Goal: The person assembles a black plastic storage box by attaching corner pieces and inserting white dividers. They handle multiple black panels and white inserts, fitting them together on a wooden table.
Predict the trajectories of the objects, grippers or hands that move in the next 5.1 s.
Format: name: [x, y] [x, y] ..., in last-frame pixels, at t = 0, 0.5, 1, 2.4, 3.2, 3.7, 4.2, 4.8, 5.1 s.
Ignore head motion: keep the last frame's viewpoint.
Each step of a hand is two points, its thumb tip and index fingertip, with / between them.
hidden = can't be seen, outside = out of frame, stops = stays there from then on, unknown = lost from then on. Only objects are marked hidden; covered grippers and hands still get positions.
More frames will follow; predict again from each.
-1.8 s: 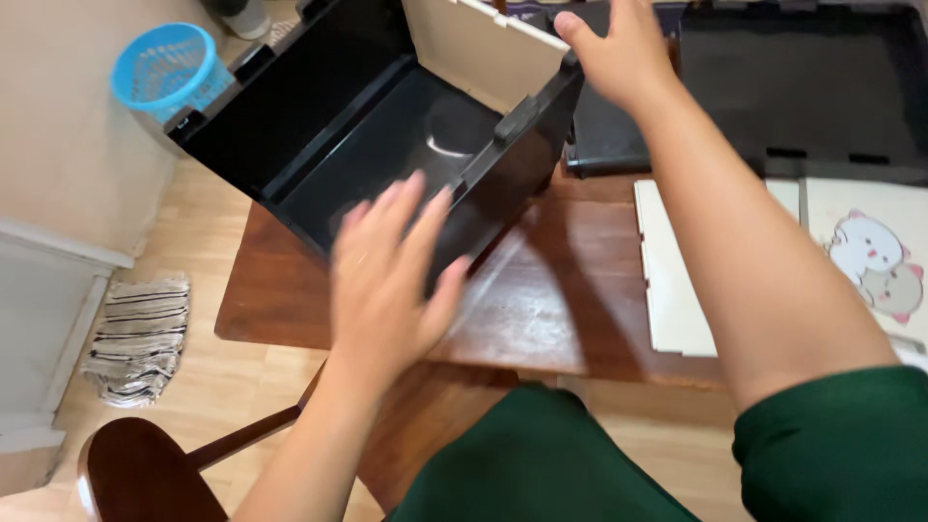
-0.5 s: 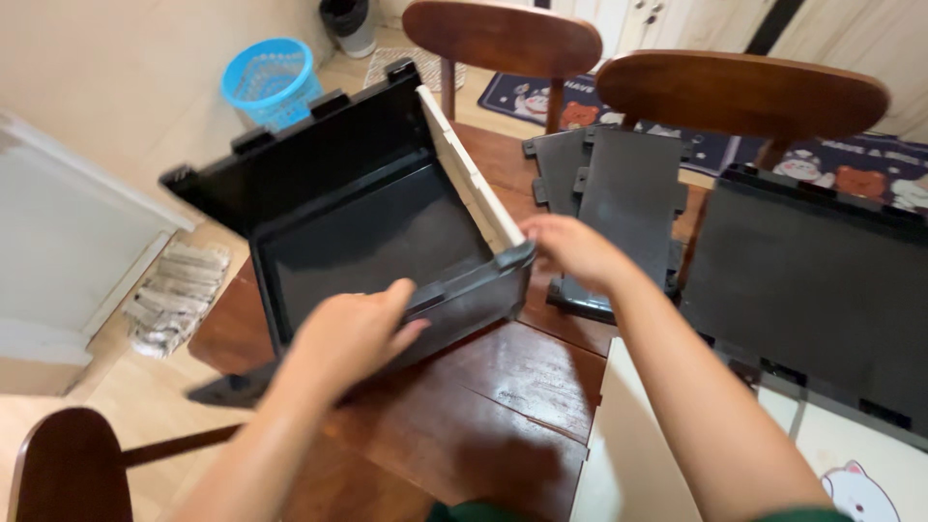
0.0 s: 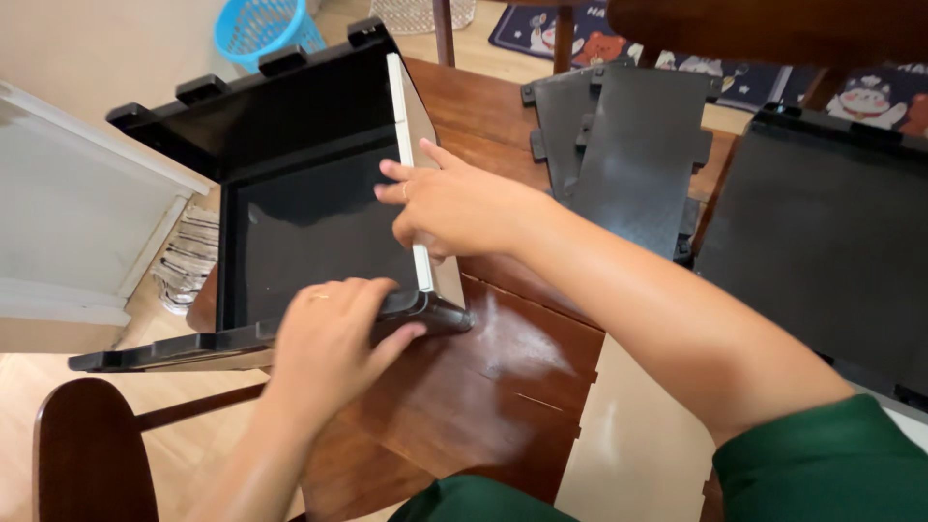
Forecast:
black plastic storage box with cream back panel: [312, 232] [315, 228] [315, 231] [384, 216] [437, 235] [411, 245] [388, 225] stops
cream door panel with cartoon cats: [767, 445] [767, 445] [767, 445] [767, 445] [767, 445] [767, 445] [767, 445] [883, 505] outside
left hand: [415, 330]/[386, 287] [428, 322]/[385, 303] [438, 320]/[390, 313] [284, 310]/[300, 311] [338, 377]/[302, 357] [317, 371]/[300, 353] [628, 514]/[633, 496] [844, 514]/[811, 489] [689, 507]/[700, 477]
right hand: [438, 257]/[421, 248] [447, 268]/[415, 284] [413, 77]/[424, 30] [477, 235]/[505, 203] [530, 311]/[573, 261] [490, 286]/[520, 246] outside outside outside

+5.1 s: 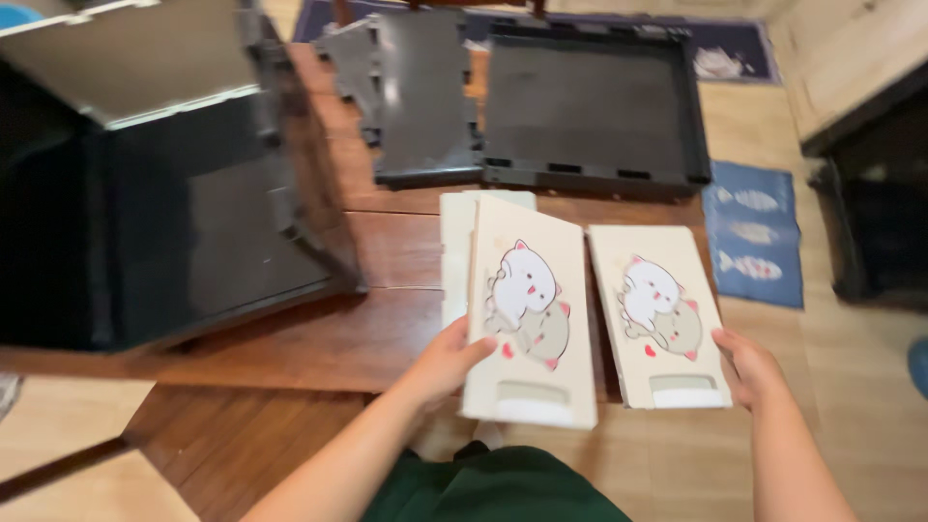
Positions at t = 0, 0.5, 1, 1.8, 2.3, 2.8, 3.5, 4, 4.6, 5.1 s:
black plastic storage box with cream back panel: [152, 188] [152, 188] [152, 188] [190, 151] [198, 147] [189, 159] [181, 158] [219, 177] [215, 202] [199, 173]
cream door panel with cartoon cats: [529, 316] [507, 294] outside [119, 333] [126, 326] [140, 320] [227, 327] [404, 312] [437, 393] [125, 325]
cream door panel with cartoon cats: [660, 315] [606, 343] stops
left hand: [492, 343]/[499, 323] [404, 402]/[422, 363] [101, 437]/[95, 425] [55, 387]/[27, 361] [63, 382]/[35, 357] [33, 386]/[10, 363] [56, 397]/[34, 372] [75, 385]/[50, 370] [62, 380]/[49, 379] [51, 380]/[37, 372]
right hand: [712, 328]/[697, 322] [511, 309]/[508, 248] outside outside outside outside [62, 349]/[87, 305] [320, 305]/[327, 257] [357, 397]/[373, 354] outside

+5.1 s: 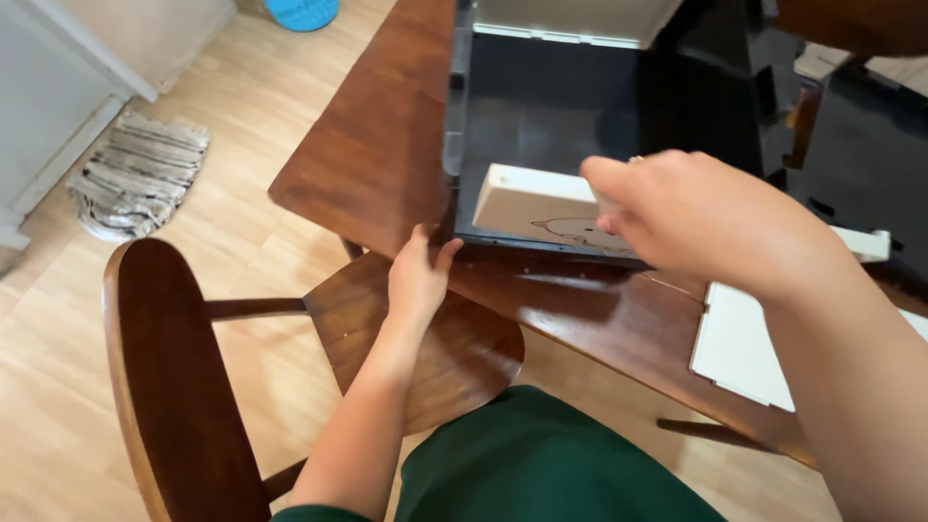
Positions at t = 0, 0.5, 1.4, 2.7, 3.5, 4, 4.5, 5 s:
black plastic storage box with cream back panel: [587, 116] [575, 117] [578, 120] [595, 127] [599, 135] [619, 125] stops
cream door panel with cartoon cats: [624, 225] [572, 236] [588, 241] [721, 278] [668, 305] [669, 274] [648, 277] [628, 290]
left hand: [458, 239]/[435, 226] [452, 243]/[431, 234] [454, 244]/[433, 237] [467, 258]/[435, 228] [492, 272]/[462, 252] [458, 235]/[460, 187] [493, 218]/[512, 176] [491, 216]/[507, 176]
right hand: [621, 215]/[639, 207] [569, 209]/[565, 199] [572, 211]/[564, 203] [751, 266]/[738, 234] [662, 301]/[698, 292] [651, 257]/[652, 240] [619, 248]/[641, 228] [609, 257]/[616, 239]

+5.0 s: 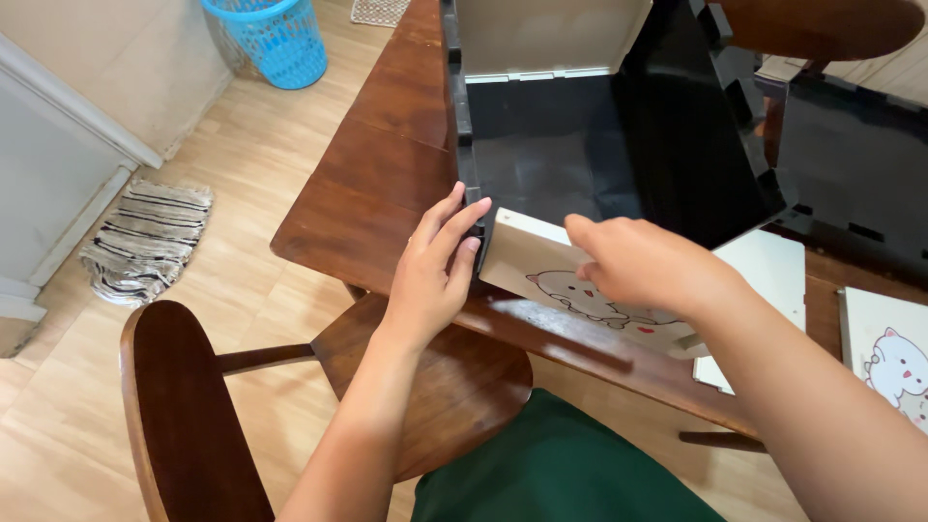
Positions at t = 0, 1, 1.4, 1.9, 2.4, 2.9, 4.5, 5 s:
black plastic storage box with cream back panel: [580, 152] [597, 151] [575, 148] [578, 132] [600, 136] stops
cream door panel with cartoon cats: [609, 297] [746, 352] [752, 375] [797, 368] [809, 348] [792, 331] [777, 295] [777, 295]
black plastic tray panel with slotted rim: [856, 174] [856, 174] [856, 174] [856, 174] [856, 174] [897, 191] hidden outside
left hand: [475, 239]/[486, 202] [528, 318]/[531, 284] [512, 313]/[515, 282] [549, 286]/[553, 264] [710, 345]/[701, 331] [692, 327]/[668, 310] [698, 163]/[700, 180] outside
right hand: [589, 267]/[593, 251] [788, 358]/[773, 323] [750, 380]/[737, 360] [809, 354]/[792, 317] [797, 300]/[794, 279] [851, 266]/[865, 228] unknown

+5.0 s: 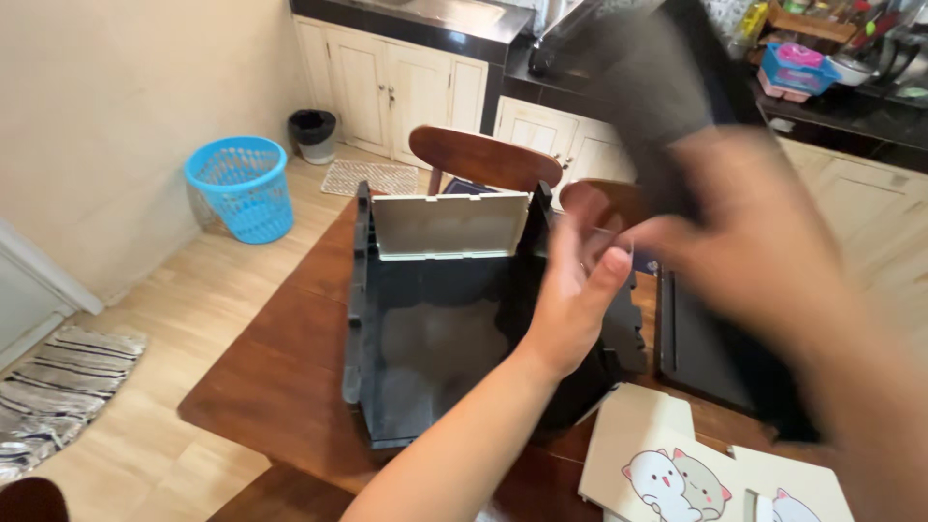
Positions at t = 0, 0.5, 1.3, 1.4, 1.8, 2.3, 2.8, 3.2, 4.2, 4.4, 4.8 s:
black plastic storage box with cream back panel: [464, 319] [464, 319] [464, 319] [464, 319] [464, 319] [439, 394] [430, 403] [404, 375] [463, 328] [461, 332] [425, 317]
black plastic tray panel with slotted rim: [696, 160] [572, 234] [597, 231] [618, 242] [549, 257] [543, 252] [535, 265] [519, 270] [539, 275] [528, 276] [514, 254]
left hand: [603, 249]/[582, 208] [358, 246]/[371, 227] [237, 257]/[280, 228] [267, 241]/[326, 224] [352, 292]/[361, 275] [381, 313]/[369, 280] [373, 334]/[368, 299] [360, 322]/[373, 293] [414, 196]/[414, 177] [408, 197]/[415, 183] [398, 221]/[386, 196]

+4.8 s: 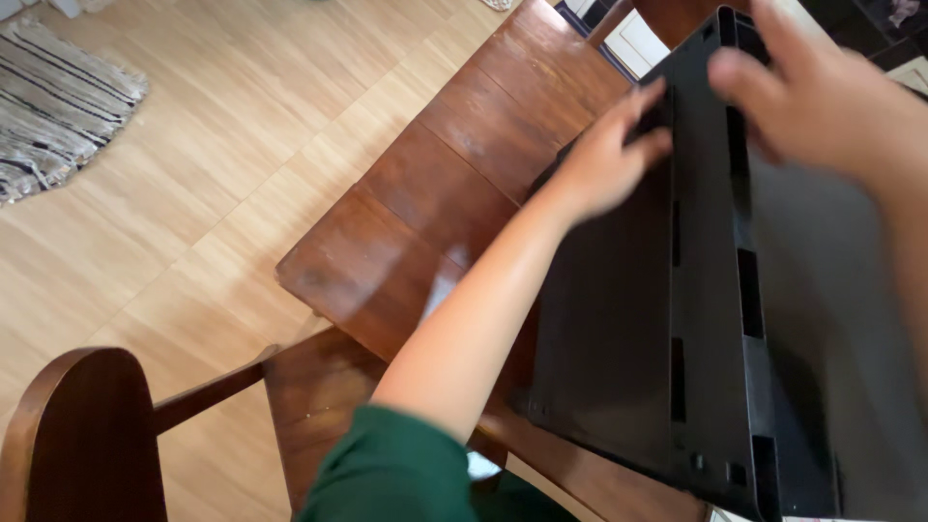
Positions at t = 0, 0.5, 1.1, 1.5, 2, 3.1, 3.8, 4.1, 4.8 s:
black plastic storage box with cream back panel: [638, 304] [710, 378] [740, 476] [769, 410] [898, 448] outside [892, 355] [906, 360] [906, 360]
black plastic tray panel with slotted rim: [841, 304] [841, 304] [771, 280] [712, 276] [868, 295] outside [907, 300] [892, 300] [872, 281]
left hand: [668, 137]/[663, 76] [749, 287]/[716, 199] [656, 146]/[664, 125] [897, 140]/[886, 86] outside [921, 497]/outside [874, 387]/[820, 342] [860, 389]/[807, 345] [832, 390]/[782, 344]
right hand: [724, 79]/[749, 9] outside outside outside [865, 311]/[870, 273] [905, 430]/[912, 410] [853, 376]/[825, 324] [808, 330]/[783, 291] [749, 355]/[712, 321]

